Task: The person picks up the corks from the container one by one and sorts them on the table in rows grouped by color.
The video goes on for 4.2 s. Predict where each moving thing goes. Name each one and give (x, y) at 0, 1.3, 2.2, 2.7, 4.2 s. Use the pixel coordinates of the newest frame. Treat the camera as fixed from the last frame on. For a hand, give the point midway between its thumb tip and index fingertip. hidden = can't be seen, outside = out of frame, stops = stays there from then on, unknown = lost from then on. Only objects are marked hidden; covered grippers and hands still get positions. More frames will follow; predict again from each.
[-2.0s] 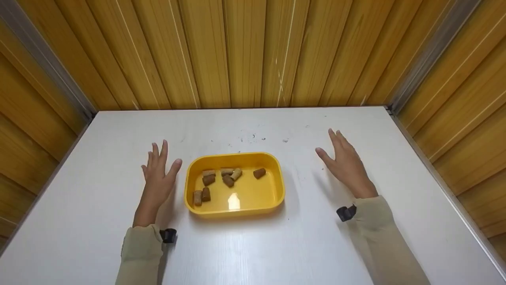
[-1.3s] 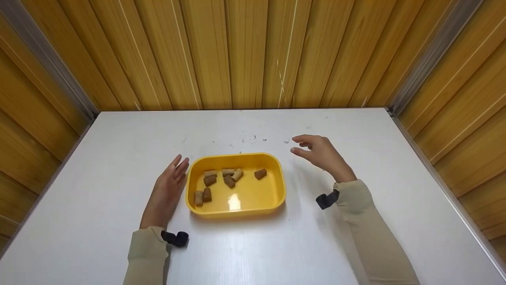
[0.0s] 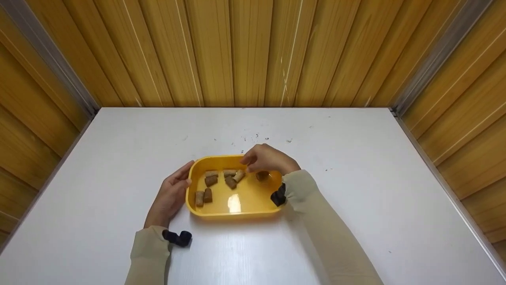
light tan cork: (239, 176) (238, 180) (238, 182) (239, 181) (266, 157)
right hand: (248, 170) (246, 180) (246, 184) (245, 180) (270, 155)

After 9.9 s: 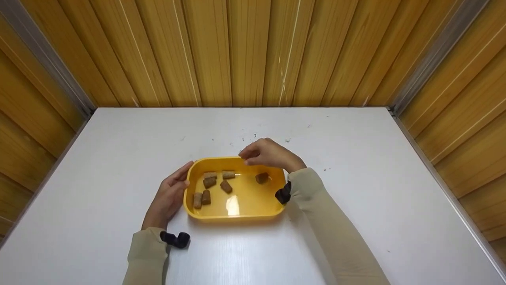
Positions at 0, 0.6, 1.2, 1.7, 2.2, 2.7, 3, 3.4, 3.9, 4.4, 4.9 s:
light tan cork: (229, 175) (229, 175) (228, 175) (231, 179) (233, 182) (235, 183) (235, 180) (239, 176) (247, 163) (255, 156) (268, 152)
right hand: (247, 163) (234, 174) (235, 183) (235, 184) (235, 185) (236, 187) (236, 184) (241, 180) (250, 167) (259, 159) (270, 155)

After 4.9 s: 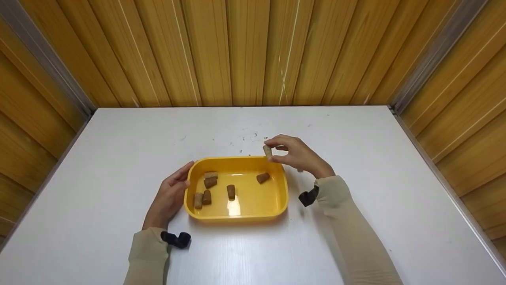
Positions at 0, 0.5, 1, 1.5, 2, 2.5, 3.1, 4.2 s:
light tan cork: (268, 152) (282, 153) (297, 157) (306, 160) (309, 163) stops
right hand: (270, 155) (285, 155) (301, 159) (310, 161) (314, 163) (315, 166) (314, 167) (311, 155)

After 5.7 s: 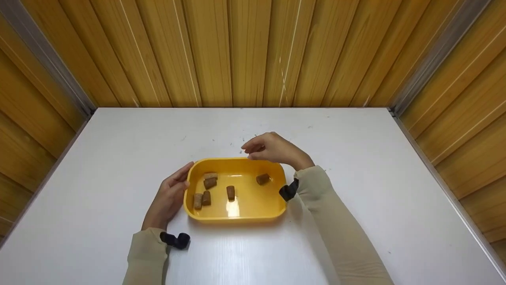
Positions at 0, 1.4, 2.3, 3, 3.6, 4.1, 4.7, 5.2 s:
light tan cork: (210, 175) (210, 175) (213, 179) (217, 184) (220, 182) (224, 176) (229, 168) (241, 161)
right hand: (249, 157) (214, 181) (220, 185) (220, 185) (223, 184) (227, 179) (234, 172) (246, 163)

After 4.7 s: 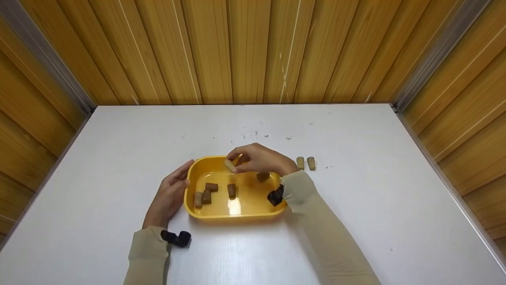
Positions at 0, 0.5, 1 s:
light tan cork: (230, 165) (242, 158) (255, 151)
right hand: (235, 169) (246, 160) (260, 154)

